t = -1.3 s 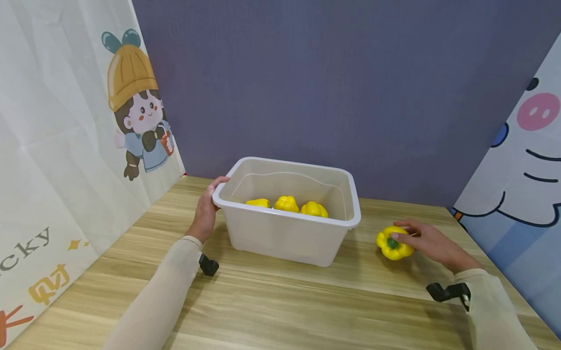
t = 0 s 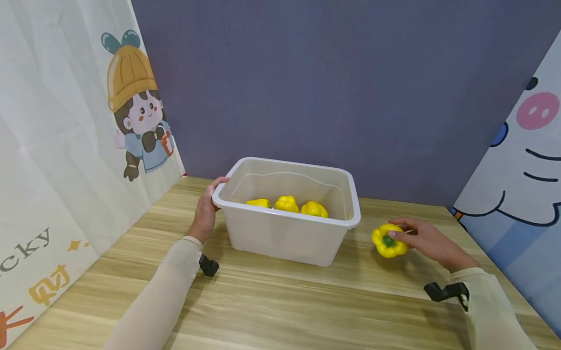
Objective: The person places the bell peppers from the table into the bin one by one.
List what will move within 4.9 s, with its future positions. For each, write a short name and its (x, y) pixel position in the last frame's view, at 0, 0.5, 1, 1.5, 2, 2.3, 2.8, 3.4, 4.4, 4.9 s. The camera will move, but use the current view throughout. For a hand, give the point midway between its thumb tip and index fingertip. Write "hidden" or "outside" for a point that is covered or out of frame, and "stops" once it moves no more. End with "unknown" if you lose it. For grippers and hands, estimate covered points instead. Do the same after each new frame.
yellow bell pepper: (389, 241) (388, 241) (386, 240) (385, 240) (384, 234) (384, 227) (388, 215) (387, 199) (374, 181) (363, 178)
right hand: (395, 228) (393, 228) (392, 228) (391, 228) (393, 223) (394, 216) (402, 204) (401, 189) (388, 169) (375, 166)

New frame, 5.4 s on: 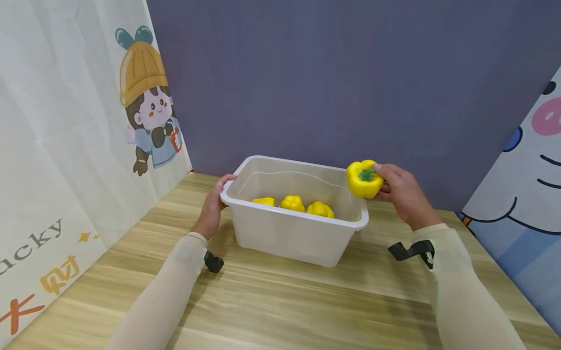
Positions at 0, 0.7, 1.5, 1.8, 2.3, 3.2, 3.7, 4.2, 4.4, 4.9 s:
yellow bell pepper: (365, 179) (356, 167) (331, 156) (326, 157) (309, 166) (290, 179) (290, 183) (287, 193) stops
right hand: (377, 167) (366, 154) (339, 143) (332, 145) (312, 156) (289, 170) (287, 174) (284, 184) stops

